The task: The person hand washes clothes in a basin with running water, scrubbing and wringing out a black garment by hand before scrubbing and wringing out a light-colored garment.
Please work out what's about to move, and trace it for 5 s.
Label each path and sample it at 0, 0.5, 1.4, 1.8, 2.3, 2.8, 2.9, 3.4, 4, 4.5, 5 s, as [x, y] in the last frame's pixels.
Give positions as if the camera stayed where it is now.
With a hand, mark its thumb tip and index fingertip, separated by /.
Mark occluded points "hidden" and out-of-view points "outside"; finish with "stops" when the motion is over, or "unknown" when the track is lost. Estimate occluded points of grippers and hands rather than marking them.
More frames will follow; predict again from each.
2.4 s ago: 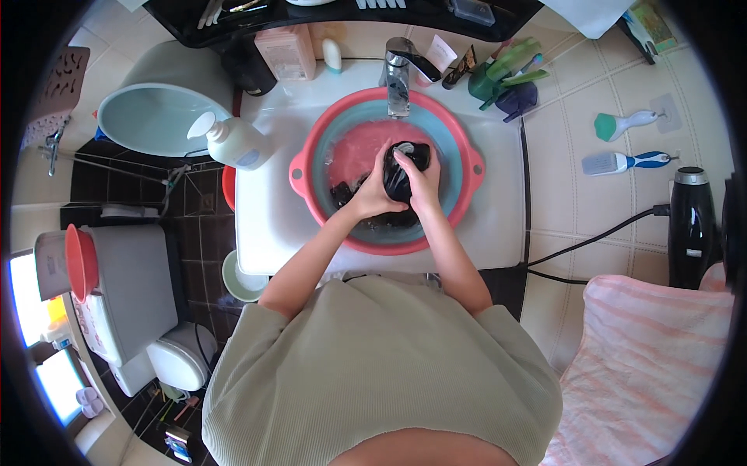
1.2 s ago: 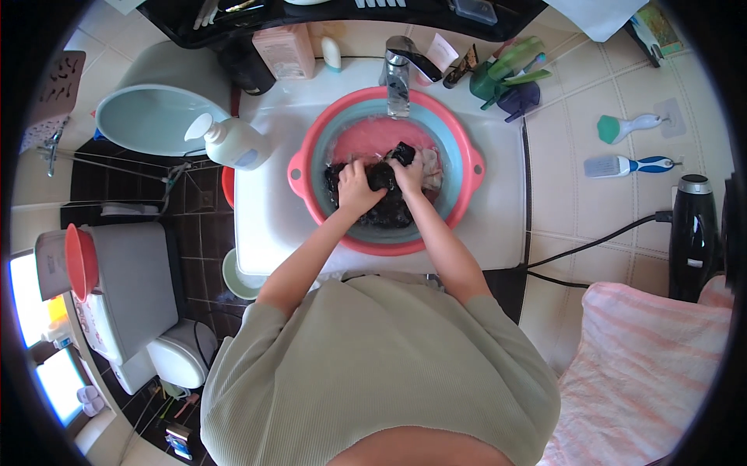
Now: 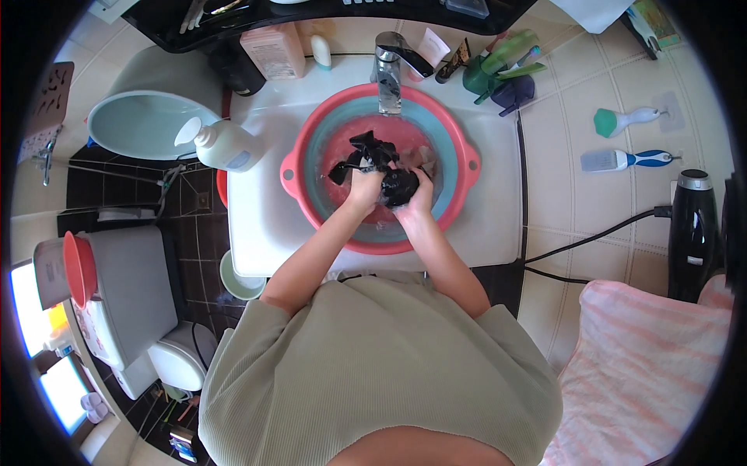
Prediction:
black bra: [383, 171] [372, 170] [371, 175] [368, 161] [373, 174] [382, 187] [374, 188] [385, 181] [393, 166] [371, 182] [365, 181]
left hand: [388, 165]/[389, 157] [370, 168]/[372, 157] [370, 168]/[383, 168] [379, 166]/[370, 153] [387, 178]/[386, 168] [371, 182]/[361, 203] [374, 174]/[362, 183] [394, 188]/[389, 179] [388, 194]/[386, 155] [364, 159]/[371, 154] [345, 136]/[357, 148]
right hand: [411, 164]/[403, 162] [402, 153]/[388, 152] [367, 189]/[390, 152] [393, 159]/[402, 154] [403, 168]/[408, 164] [402, 167]/[417, 149] [393, 166]/[410, 150] [413, 159]/[413, 137] [402, 133]/[420, 120] [386, 204]/[392, 162] [392, 185]/[387, 164]

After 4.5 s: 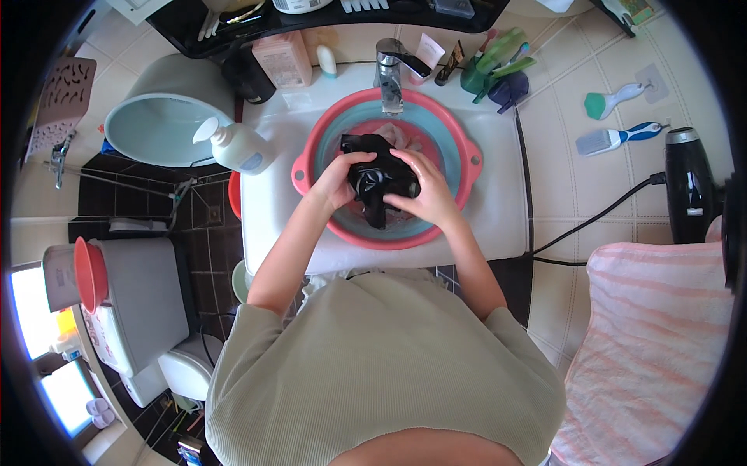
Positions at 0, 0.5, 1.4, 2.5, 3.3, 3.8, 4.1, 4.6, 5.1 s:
black bra: [378, 177] [373, 178] [394, 161] [399, 179] [397, 178] [381, 177] [377, 180] [412, 195] [412, 184]
left hand: [371, 155]/[377, 152] [353, 136]/[365, 149] [398, 165]/[392, 142] [391, 182]/[395, 164] [382, 179]/[376, 151] [361, 144]/[395, 159] [377, 166]/[388, 170] [416, 193]/[413, 180] [427, 227]/[429, 221]
right hand: [393, 197]/[397, 157] [399, 180]/[392, 160] [414, 134]/[411, 130] [389, 173]/[401, 128] [406, 146]/[419, 141] [372, 214]/[386, 206] [379, 205]/[401, 198] [418, 161]/[407, 157] [387, 168]/[389, 164]

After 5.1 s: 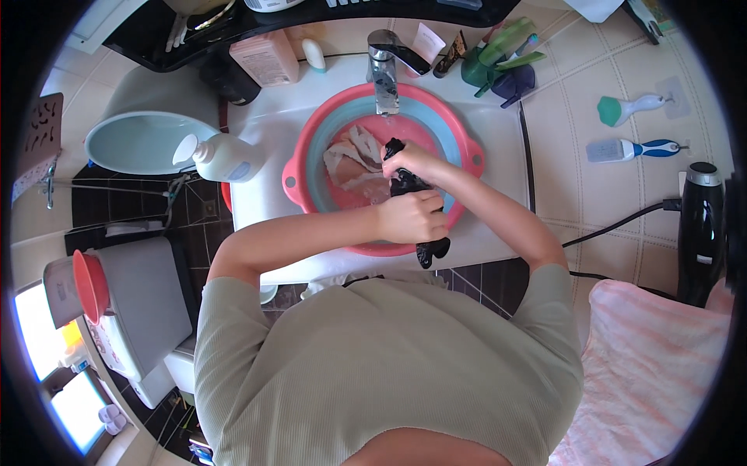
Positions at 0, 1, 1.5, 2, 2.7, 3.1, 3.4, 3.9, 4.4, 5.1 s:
black bra: [411, 190] [418, 199] [396, 164] [386, 194] [384, 188] [417, 183] [429, 212] [424, 216] [415, 221] [369, 203]
left hand: [427, 236]/[429, 229] [419, 203]/[417, 184] [364, 162]/[402, 165] [329, 156]/[391, 162] [371, 165]/[380, 157] [413, 186]/[417, 177] [446, 240]/[443, 233] [437, 256]/[443, 244] [421, 260]/[429, 251] [349, 177]/[350, 166]
right hand: [383, 172]/[385, 168] [417, 168]/[411, 159] [432, 147]/[444, 152] [386, 245]/[393, 252] [425, 212]/[432, 210] [444, 151]/[422, 152] [404, 152]/[417, 165] [382, 180]/[398, 192] [388, 176]/[396, 192] [414, 172]/[403, 155]

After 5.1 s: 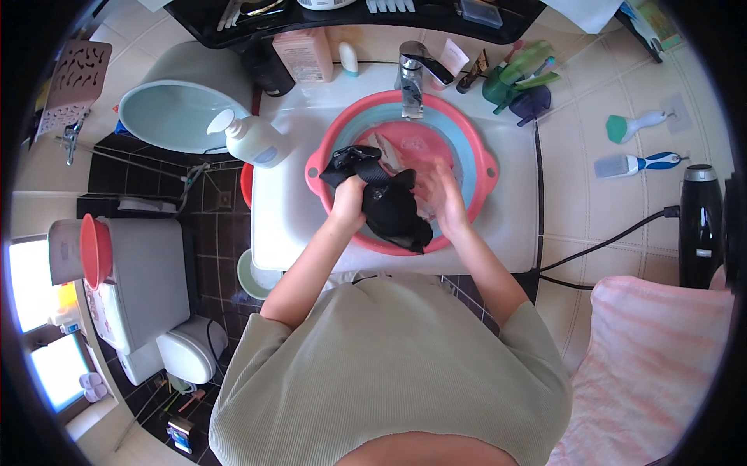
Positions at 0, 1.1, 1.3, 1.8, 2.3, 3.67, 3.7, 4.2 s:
black bra: [385, 198] [420, 202] [426, 201] [430, 204] [417, 202] [409, 179] [411, 176] [445, 191]
left hand: [369, 171]/[372, 161] [385, 155]/[417, 162] [386, 192]/[421, 158] [422, 215]/[423, 188] [420, 211]/[419, 182] [385, 153]/[406, 152] [386, 150]/[405, 148] [446, 188]/[452, 179]
right hand: [430, 172]/[421, 158] [448, 125]/[452, 114] [457, 121]/[447, 114] [456, 148]/[442, 129] [412, 187]/[425, 155] [396, 198]/[412, 186] [395, 193]/[417, 180] [463, 152]/[447, 157]

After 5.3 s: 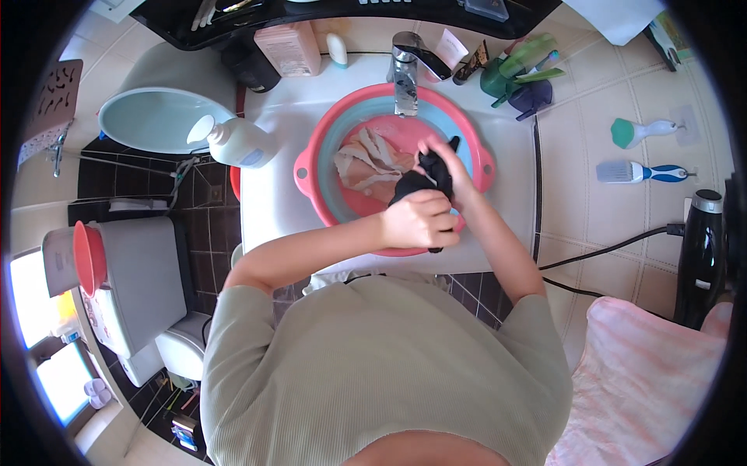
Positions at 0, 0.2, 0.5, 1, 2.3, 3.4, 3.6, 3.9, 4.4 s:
black bra: [424, 186] [427, 187] [420, 191] [420, 209] [355, 170] [222, 301] [207, 323] [203, 345] [201, 351]
left hand: [439, 240]/[444, 236] [440, 237]/[446, 234] [435, 242]/[441, 239] [426, 255]/[425, 250] [316, 165]/[333, 150] [202, 316]/[193, 296] [193, 330]/[180, 321] [221, 369]/[174, 347] [227, 342]/[202, 338]
right hand: [433, 141]/[422, 157] [452, 138]/[437, 163] [429, 149]/[436, 172] [406, 176]/[417, 189] [392, 231]/[401, 216] [232, 300]/[221, 268] [196, 321]/[190, 301] [179, 342]/[176, 318] [189, 370]/[183, 351]

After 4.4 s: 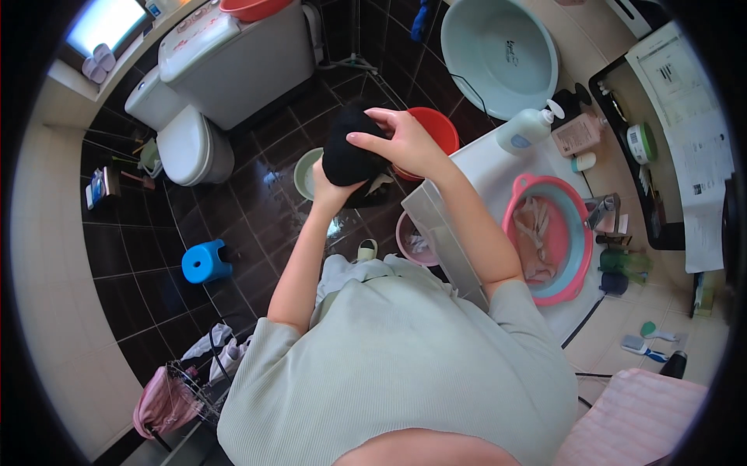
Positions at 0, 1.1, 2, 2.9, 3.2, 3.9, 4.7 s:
black bra: [354, 151] [506, 205] [565, 221] [537, 259] [532, 258] [573, 209] [574, 210]
left hand: [369, 180]/[349, 148] [458, 183]/[454, 159] [556, 212]/[568, 217] [545, 288]/[550, 286] [539, 290]/[546, 290] [577, 223]/[580, 219] [578, 218]/[577, 219]
right hand: [351, 142]/[355, 127] [550, 164]/[564, 158] [554, 262]/[568, 269] [546, 224]/[533, 226] [529, 236]/[523, 233] [568, 246]/[564, 239] [549, 243]/[549, 235]

